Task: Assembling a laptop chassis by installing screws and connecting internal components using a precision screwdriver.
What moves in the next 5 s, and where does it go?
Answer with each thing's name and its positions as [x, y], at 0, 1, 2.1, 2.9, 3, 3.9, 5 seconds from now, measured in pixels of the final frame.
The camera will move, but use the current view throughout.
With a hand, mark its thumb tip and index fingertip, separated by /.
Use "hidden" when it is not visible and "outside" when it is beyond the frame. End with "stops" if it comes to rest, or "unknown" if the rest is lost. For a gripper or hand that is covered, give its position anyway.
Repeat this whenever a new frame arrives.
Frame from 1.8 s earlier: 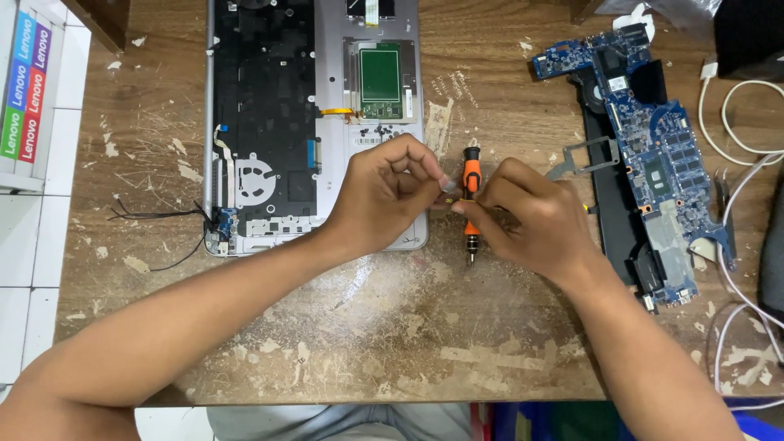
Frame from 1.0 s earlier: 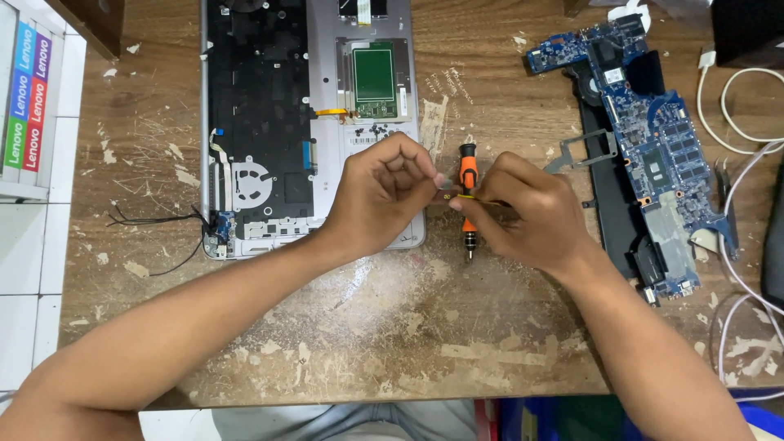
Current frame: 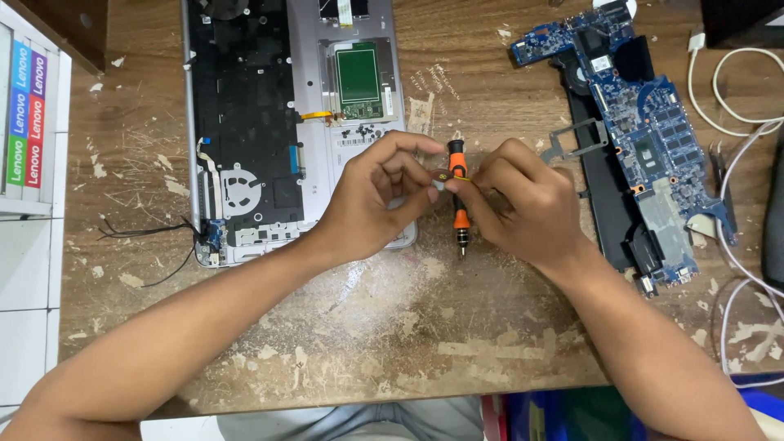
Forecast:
tiny sensor board with yellow ribbon cable: [448, 178] [447, 176] [446, 183] [449, 179] [448, 179] [441, 195] [441, 193]
left hand: [436, 192]/[442, 144] [437, 191]/[424, 139] [440, 200]/[441, 147] [435, 185]/[437, 172] [431, 180]/[438, 168] [419, 177]/[432, 165] [442, 209]/[456, 180]
right hand: [454, 175]/[480, 192] [455, 177]/[480, 195] [453, 180]/[475, 199] [456, 179]/[479, 195] [456, 180]/[478, 195] [448, 196]/[471, 204] [445, 192]/[464, 203]

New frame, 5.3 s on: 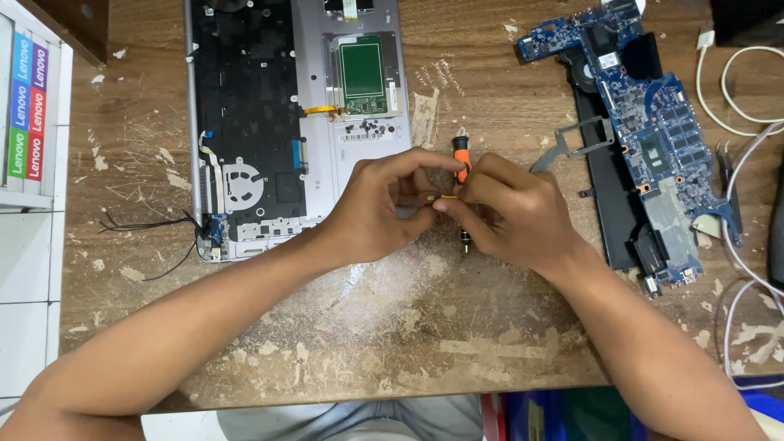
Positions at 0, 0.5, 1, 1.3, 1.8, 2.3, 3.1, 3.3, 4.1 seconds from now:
tiny sensor board with yellow ribbon cable: [437, 198] [446, 181] [456, 165] [451, 174] [453, 166] [450, 176] [450, 165] stops
left hand: [434, 211]/[460, 168] [425, 183]/[441, 141] [422, 180]/[438, 135] [424, 185]/[440, 137] [424, 179]/[439, 131] [439, 197]/[444, 126] [443, 192]/[443, 125] stops
right hand: [443, 195]/[468, 203] [450, 180]/[469, 191] [464, 166]/[486, 180] [454, 171]/[475, 186] [462, 166]/[482, 182] [457, 177]/[478, 194] [460, 171]/[481, 183] [462, 166]/[487, 176] [461, 164]/[484, 177]

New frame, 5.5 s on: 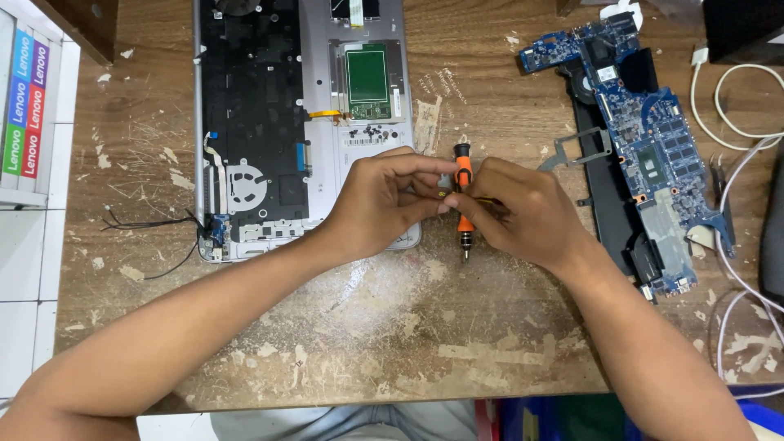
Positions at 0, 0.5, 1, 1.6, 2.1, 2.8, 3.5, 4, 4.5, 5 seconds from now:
left hand: [444, 206]/[456, 165] [426, 190]/[451, 167] [425, 172]/[440, 158] [432, 186]/[450, 176] [444, 209]/[462, 178] [441, 200]/[463, 169] [424, 184]/[442, 136] [442, 179]/[453, 177] [450, 208]/[459, 184] [420, 193]/[444, 142]
right hand: [453, 197]/[464, 208] [458, 192]/[473, 203] [455, 195]/[469, 206] [450, 201]/[471, 210] [453, 195]/[472, 206] [458, 188]/[475, 198] [458, 186]/[477, 199] [454, 195]/[470, 205] [452, 194]/[467, 205] [454, 189]/[469, 197]

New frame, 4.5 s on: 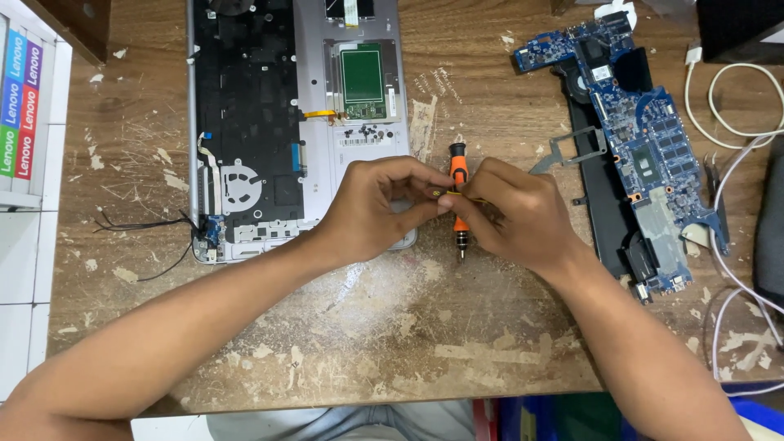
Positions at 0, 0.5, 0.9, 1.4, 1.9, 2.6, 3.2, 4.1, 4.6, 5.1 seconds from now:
tiny sensor board with yellow ribbon cable: [441, 191] [441, 186] [459, 160] [448, 177] [458, 161] [452, 178] [447, 183] [447, 180] [465, 172] [455, 175]
left hand: [445, 208]/[453, 183] [415, 192]/[439, 141] [418, 185]/[432, 141] [421, 189]/[427, 143] [423, 188]/[423, 147] [425, 185]/[425, 146] [416, 165]/[415, 141] [444, 199]/[453, 177] [430, 198]/[447, 191] [428, 173]/[440, 185]
right hand: [447, 194]/[462, 205] [449, 188]/[464, 196] [466, 167]/[487, 180] [458, 177]/[475, 192] [465, 167]/[489, 182] [457, 178]/[446, 171] [450, 185]/[435, 177] [451, 185]/[455, 183] [468, 174]/[480, 177] [459, 177]/[469, 180]

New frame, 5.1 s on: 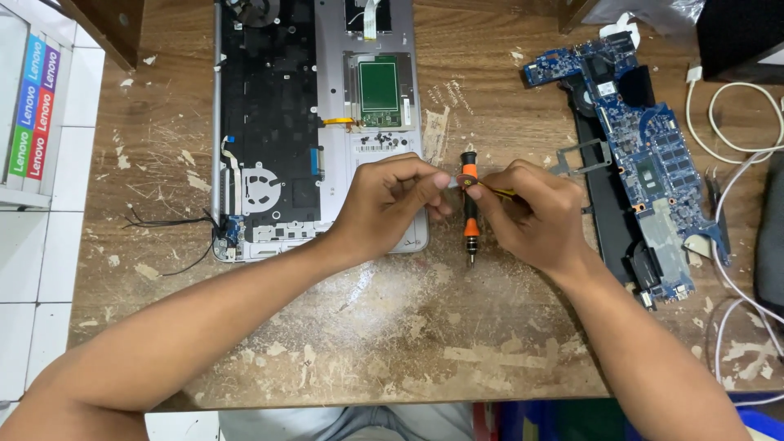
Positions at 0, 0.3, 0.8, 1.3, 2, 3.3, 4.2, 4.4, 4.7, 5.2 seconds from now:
tiny sensor board with yellow ribbon cable: [468, 183] [463, 186] [463, 193] [459, 186] [464, 186] [463, 188] [455, 196] [456, 194] [454, 197] [460, 186]
left hand: [444, 179]/[454, 191] [444, 177]/[452, 194] [453, 187]/[457, 190] [449, 201]/[459, 187] [450, 204]/[458, 196] [449, 199]/[449, 206] [446, 206]/[450, 212] [448, 208]/[451, 213] [443, 207]/[446, 210] [435, 208]/[440, 213]
right hand: [473, 184]/[482, 187] [467, 188]/[474, 192] [467, 191]/[471, 197] [471, 187]/[478, 192] [468, 189]/[482, 194] [467, 189]/[477, 203] [460, 197]/[470, 207] [461, 197]/[468, 206] [459, 199]/[467, 203] [465, 189]/[474, 190]

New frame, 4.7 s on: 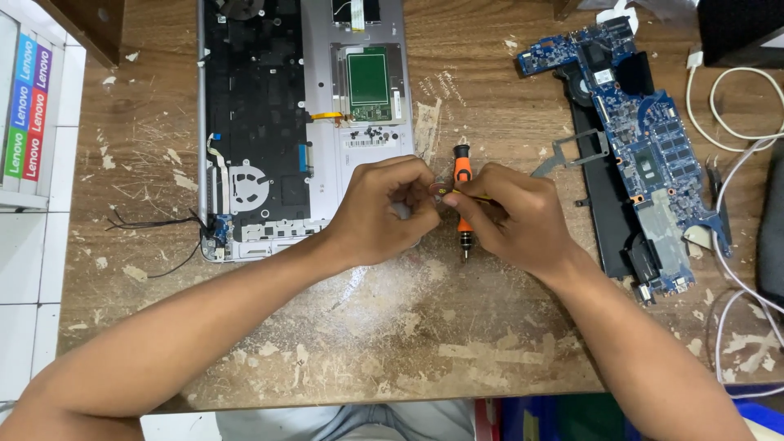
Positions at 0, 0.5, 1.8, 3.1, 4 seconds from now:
tiny sensor board with yellow ribbon cable: [445, 191] [450, 180] [452, 179] [453, 182] [472, 157]
left hand: [433, 202]/[436, 205] [426, 203]/[431, 208] [435, 192]/[429, 213] [430, 179]/[437, 204] [431, 180]/[432, 206]
right hand: [450, 194]/[458, 198] [456, 183]/[465, 184] [459, 182]/[465, 185] [458, 183]/[467, 192] [475, 164]/[486, 172]

